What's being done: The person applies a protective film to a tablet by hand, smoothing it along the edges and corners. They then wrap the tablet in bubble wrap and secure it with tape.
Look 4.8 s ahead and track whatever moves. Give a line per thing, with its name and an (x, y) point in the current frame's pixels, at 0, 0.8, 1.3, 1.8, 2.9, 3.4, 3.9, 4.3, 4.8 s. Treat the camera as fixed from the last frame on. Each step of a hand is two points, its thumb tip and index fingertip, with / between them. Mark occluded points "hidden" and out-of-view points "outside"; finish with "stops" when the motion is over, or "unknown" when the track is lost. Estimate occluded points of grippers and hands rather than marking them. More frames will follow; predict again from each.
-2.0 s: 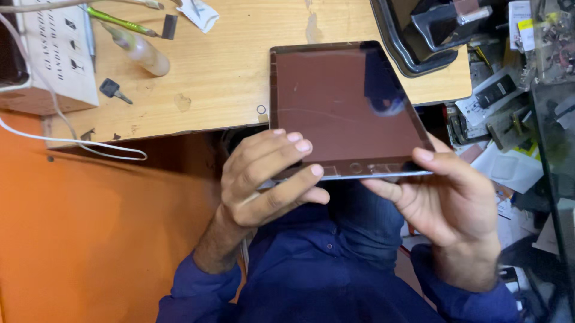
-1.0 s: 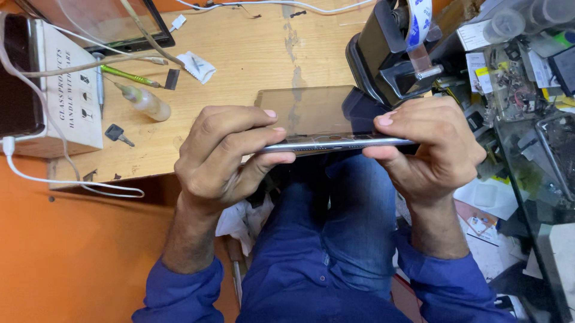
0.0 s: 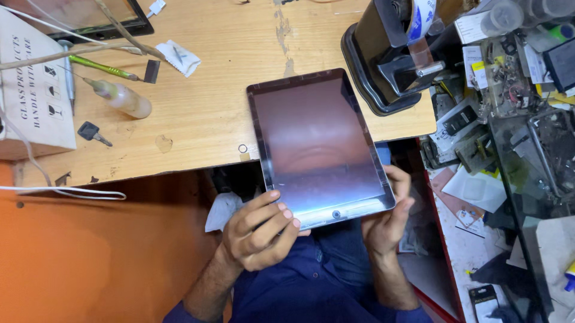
black tablet: (317, 144) (307, 149) (313, 177) (318, 192) (299, 141) (302, 148) (286, 158) (286, 151) (292, 151)
left hand: (310, 224)/(299, 223) (300, 236)/(295, 207) (243, 227)/(293, 213) (235, 217)/(279, 198) (225, 188)/(274, 168) (228, 195)/(272, 173) (220, 199)/(263, 172) (222, 204)/(263, 178) (223, 195)/(257, 175)
right hand: (414, 197)/(383, 165) (367, 185)/(351, 176) (372, 171)/(349, 165) (410, 164)/(373, 133) (365, 52)/(347, 59) (365, 55)/(346, 62) (344, 62)/(325, 73) (345, 60)/(325, 73) (349, 59)/(329, 75)

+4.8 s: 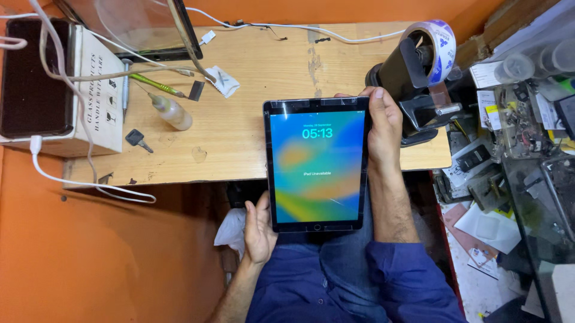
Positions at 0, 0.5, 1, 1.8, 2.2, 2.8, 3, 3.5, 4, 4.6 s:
black tablet: (317, 166) (316, 163) (313, 166) (314, 169) (314, 172) (317, 169) (314, 166) (311, 158) (306, 153) (306, 153)
left hand: (246, 203)/(279, 187) (259, 193)/(291, 187) (263, 197)/(288, 188) (265, 197)/(292, 190) (267, 205)/(295, 194) (269, 205)/(296, 193) (270, 207)/(297, 192) (270, 206)/(299, 191) (269, 206)/(293, 186) (271, 208)/(293, 188)
right hand: (380, 87)/(359, 100) (376, 85)/(359, 93) (371, 86)/(354, 95) (370, 89)/(352, 98) (334, 140)/(343, 118) (284, 181)/(299, 147) (288, 191)/(304, 154) (300, 234)/(311, 195) (311, 248)/(322, 209) (331, 244)/(342, 208)

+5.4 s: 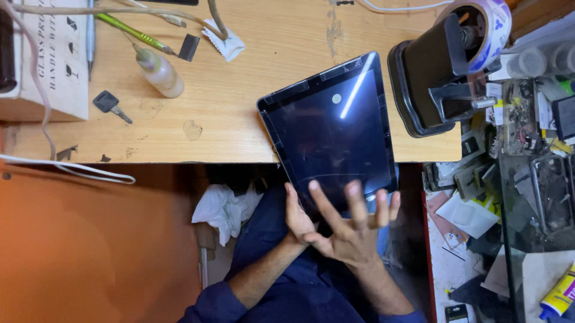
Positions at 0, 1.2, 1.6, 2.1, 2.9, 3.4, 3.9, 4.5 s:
black tablet: (330, 139) (339, 139) (342, 142) (341, 144) (333, 135) (335, 136) (338, 135) (345, 137)
left hand: (287, 195)/(303, 172) (295, 185)/(319, 179) (296, 187)/(319, 172) (295, 188)/(321, 175) (289, 186)/(313, 168) (290, 184)/(317, 167) (299, 196)/(307, 168) (304, 190)/(322, 171)
right hand: (327, 220)/(342, 174) (314, 168)/(330, 113) (339, 143)/(351, 95) (341, 189)/(354, 138) (354, 235)/(369, 190) (353, 240)/(368, 196) (346, 211)/(359, 161) (312, 177)/(331, 122)

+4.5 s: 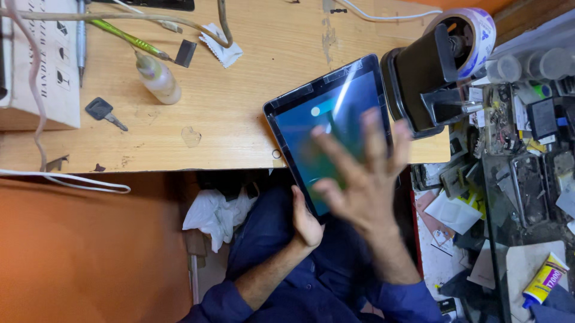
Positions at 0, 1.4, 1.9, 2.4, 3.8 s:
black tablet: (332, 139) (320, 134) (319, 131) (316, 135) (298, 142)
left hand: (295, 193)/(311, 174) (282, 189)/(307, 170) (278, 187)/(304, 172) (277, 188)/(301, 172) (241, 175)/(265, 156)
right hand: (304, 182)/(320, 126) (342, 223)/(355, 174) (347, 260)/(340, 220) (376, 236)/(372, 199) (428, 209)/(415, 197)

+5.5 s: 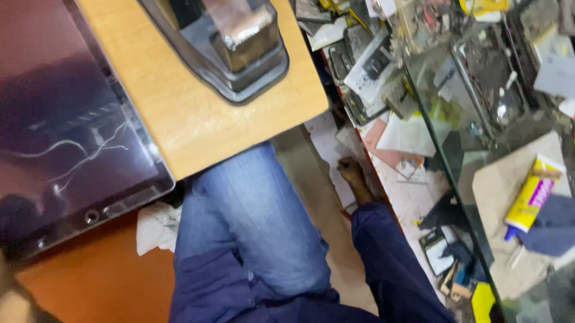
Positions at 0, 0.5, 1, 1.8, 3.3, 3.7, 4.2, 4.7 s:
black tablet: (58, 117) (58, 117) (58, 117) (58, 117) (436, 272) (336, 233) (435, 266) (328, 237)
right hand: (328, 155)/(333, 147) (327, 140)/(330, 136) (318, 161)/(318, 156) unknown

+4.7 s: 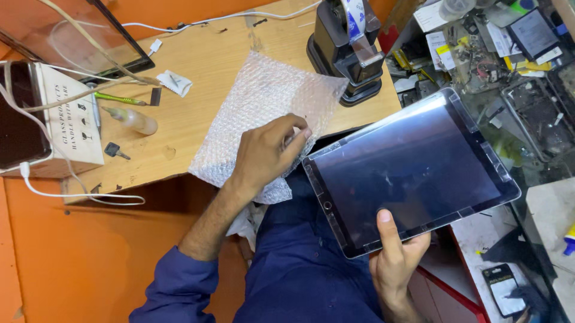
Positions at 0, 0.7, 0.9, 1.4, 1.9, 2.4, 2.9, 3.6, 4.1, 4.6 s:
black tablet: (406, 175) (352, 185) (345, 179) (338, 177) (332, 172) (311, 164) (298, 165) (289, 161) (286, 160) (273, 166)
bubble wrap pouch: (262, 124) (256, 134) (252, 129) (252, 120) (257, 107) (243, 108) (223, 107) (211, 115) (212, 117) (210, 134)
left hand: (307, 133)/(302, 128) (325, 144)/(306, 119) (335, 124)/(322, 107) (338, 98)/(330, 95) (300, 150)/(292, 128) (255, 186)/(251, 178) (253, 172)/(249, 165) (211, 194)/(207, 186) (214, 192)/(207, 184) (270, 142)/(265, 126)
right hand: (383, 214)/(399, 194) (337, 218)/(343, 205) (333, 211)/(340, 200) (323, 213)/(328, 202) (322, 202)/(323, 192) (308, 196)/(311, 181) (301, 193)/(303, 178) (300, 187)/(299, 175) (291, 184)/(293, 171) (279, 197)/(282, 182)

